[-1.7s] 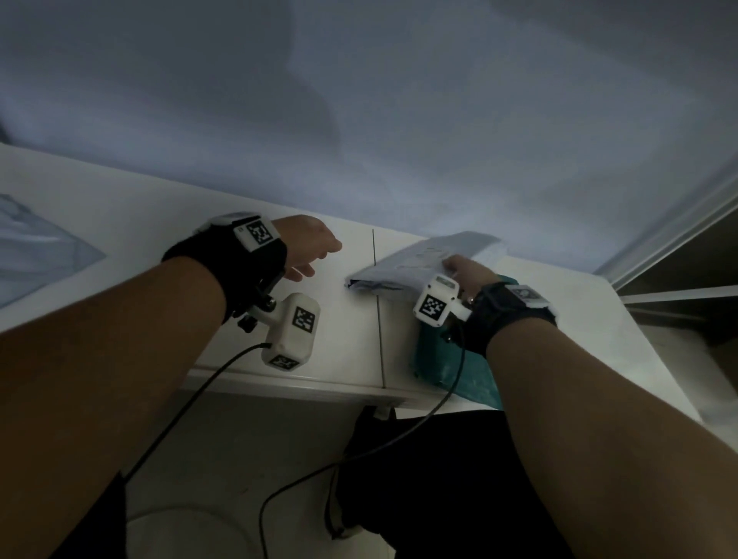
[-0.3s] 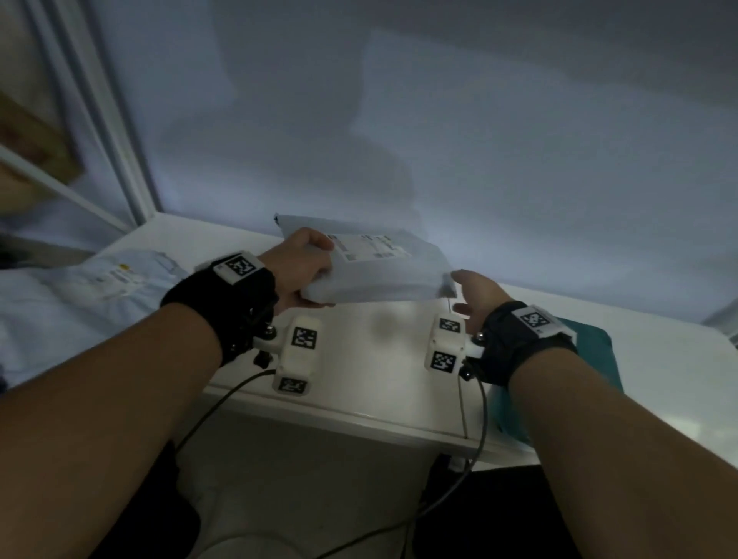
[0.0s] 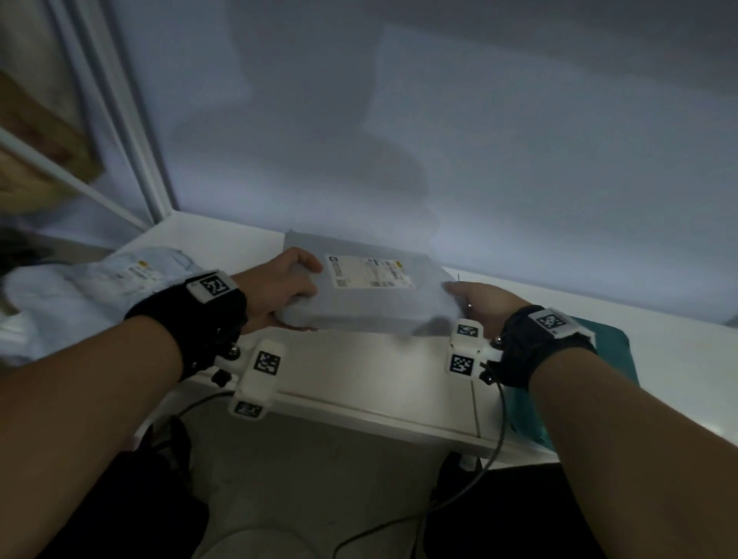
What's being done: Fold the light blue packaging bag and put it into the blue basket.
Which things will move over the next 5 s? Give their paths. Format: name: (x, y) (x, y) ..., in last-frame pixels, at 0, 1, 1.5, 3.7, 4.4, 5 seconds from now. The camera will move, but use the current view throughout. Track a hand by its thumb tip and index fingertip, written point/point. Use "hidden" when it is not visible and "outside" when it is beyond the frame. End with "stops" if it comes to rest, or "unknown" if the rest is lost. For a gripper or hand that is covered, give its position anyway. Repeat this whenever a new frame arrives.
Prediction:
small light blue-gray packaging bag: (367, 290) (356, 336) (360, 335) (355, 353) (354, 346) (359, 346)
left hand: (314, 292)/(321, 275) (291, 326)/(276, 320) (297, 306)/(285, 319) (292, 294)/(275, 284) (344, 348)/(324, 309) (332, 341)/(317, 307)
right hand: (443, 292)/(438, 304) (432, 335)/(439, 347) (432, 312)/(441, 329) (439, 315)/(451, 309) (380, 344)/(396, 321) (385, 344)/(403, 327)

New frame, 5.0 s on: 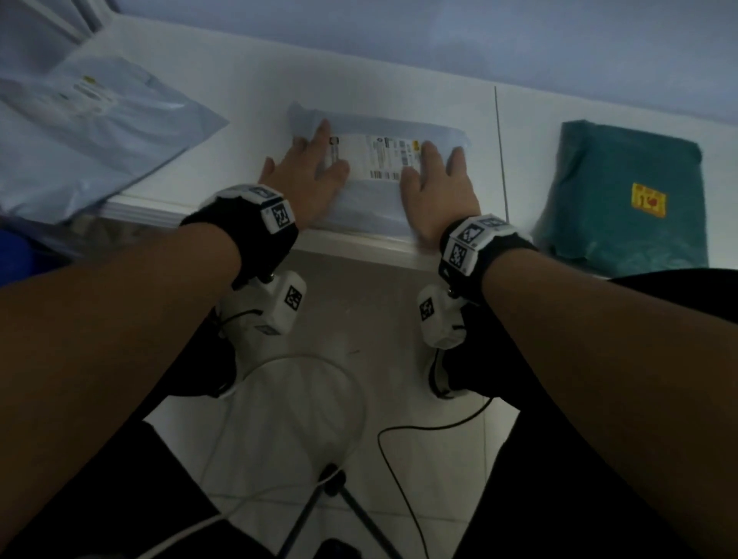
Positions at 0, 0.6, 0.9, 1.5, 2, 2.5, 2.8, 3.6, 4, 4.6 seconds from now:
left hand: (343, 164)/(321, 124) (348, 161)/(324, 126) (348, 158)/(329, 124) (347, 167)/(337, 132) (346, 167)/(335, 132) (345, 166)/(335, 133) (346, 166)/(336, 133) (350, 167)/(334, 131) (353, 183)/(323, 132) (326, 245)/(323, 160)
right hand: (408, 166)/(428, 148) (414, 176)/(435, 149) (416, 177)/(436, 149) (421, 174)/(434, 147) (421, 174)/(435, 146) (421, 174)/(434, 146) (420, 174)/(434, 146) (417, 172)/(433, 143) (417, 176)/(435, 150) (409, 207)/(432, 174)

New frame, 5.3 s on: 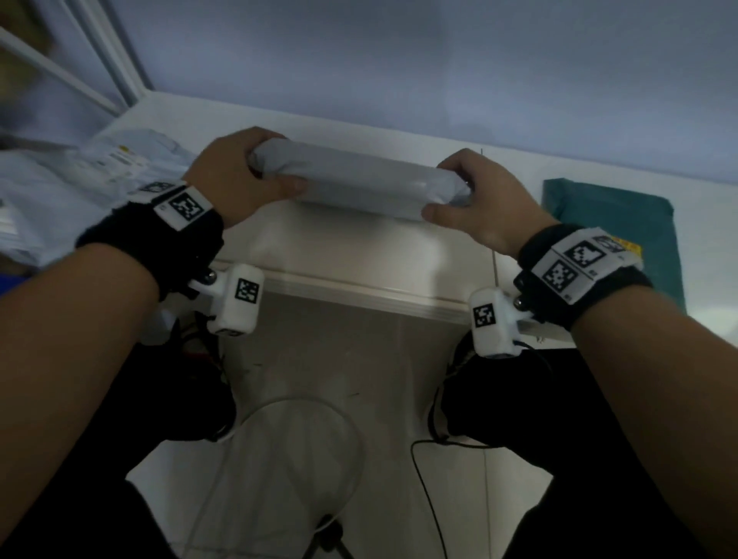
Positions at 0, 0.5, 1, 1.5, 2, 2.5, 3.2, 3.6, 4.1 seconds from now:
small light blue-gray packaging bag: (362, 180) (367, 212) (365, 224) (371, 226) stops
left hand: (305, 180)/(285, 149) (289, 135)/(286, 167) (307, 185)/(280, 173) (368, 231)/(358, 200) (360, 237)/(340, 199) (346, 228)/(322, 193) (349, 234)/(327, 198) (351, 234)/(322, 193) (367, 215)/(337, 172)
right hand: (424, 207)/(440, 182) (446, 145)/(444, 179) (444, 193)/(457, 194) (382, 239)/(398, 220) (386, 238)/(411, 206) (389, 237)/(411, 206) (393, 236)/(410, 207) (404, 226)/(423, 202) (393, 205)/(414, 187)

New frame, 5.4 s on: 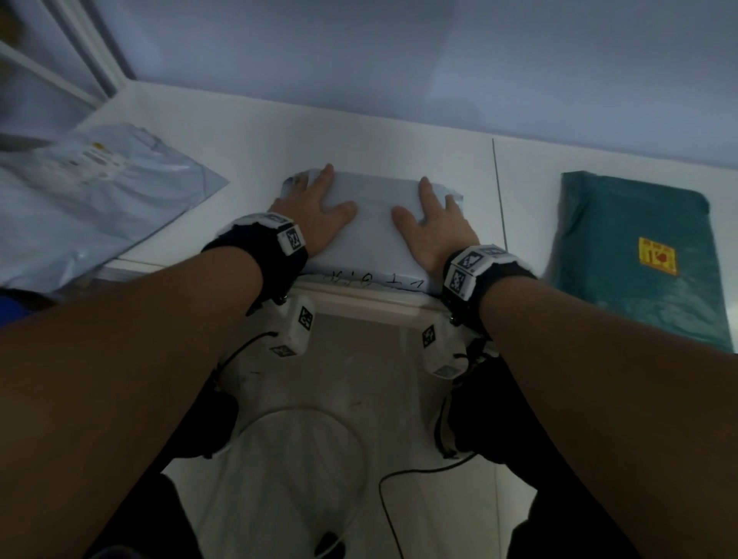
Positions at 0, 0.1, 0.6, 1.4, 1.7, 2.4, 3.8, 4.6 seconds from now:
small light blue-gray packaging bag: (372, 231) (371, 229) (370, 229) (371, 231) (373, 231) (371, 230) (374, 237) (363, 214)
left hand: (357, 203)/(327, 165) (349, 200)/(321, 162) (359, 227)/(327, 188) (353, 231)/(327, 188) (354, 229)/(328, 187) (363, 209)/(324, 151) (307, 180)/(301, 142) (270, 122)/(277, 129)
right hand: (393, 206)/(425, 178) (394, 206)/(426, 179) (392, 228)/(419, 197) (401, 232)/(424, 200) (405, 231)/(425, 200) (396, 202)/(430, 169) (453, 192)/(450, 169) (463, 150)/(456, 144)

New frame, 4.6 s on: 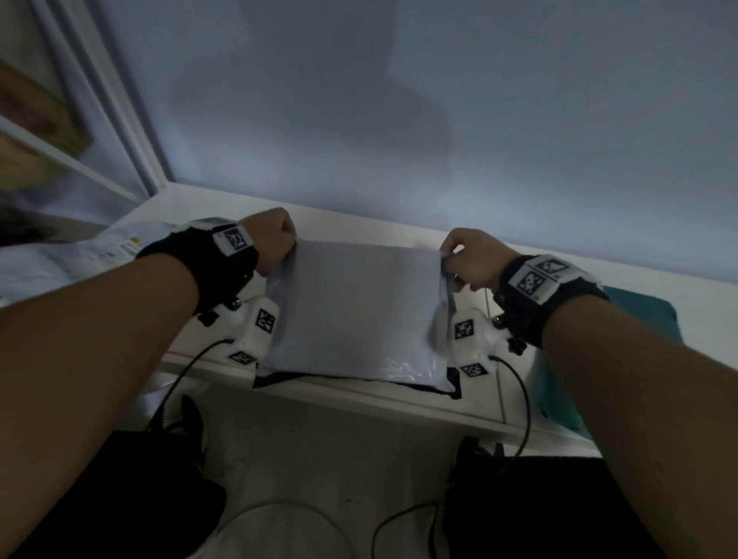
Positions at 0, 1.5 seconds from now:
small light blue-gray packaging bag: (362, 312) (351, 266)
left hand: (287, 233)/(292, 238) (266, 211)/(270, 218)
right hand: (450, 262)/(444, 258) (459, 239)/(451, 238)

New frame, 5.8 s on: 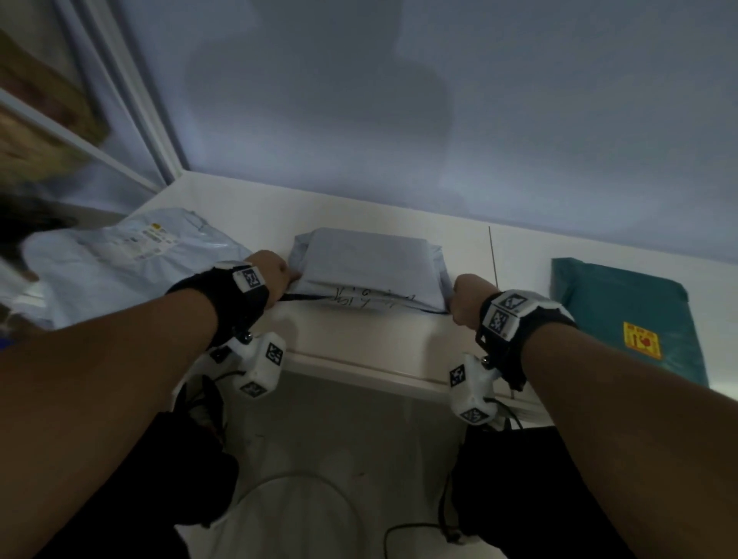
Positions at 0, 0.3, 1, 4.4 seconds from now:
left hand: (296, 268)/(286, 283) (290, 288)/(284, 299) (300, 305)/(278, 273) (287, 243)/(275, 248)
right hand: (453, 303)/(455, 307) (452, 313)/(453, 328) (449, 323)/(460, 315) (448, 259)/(458, 256)

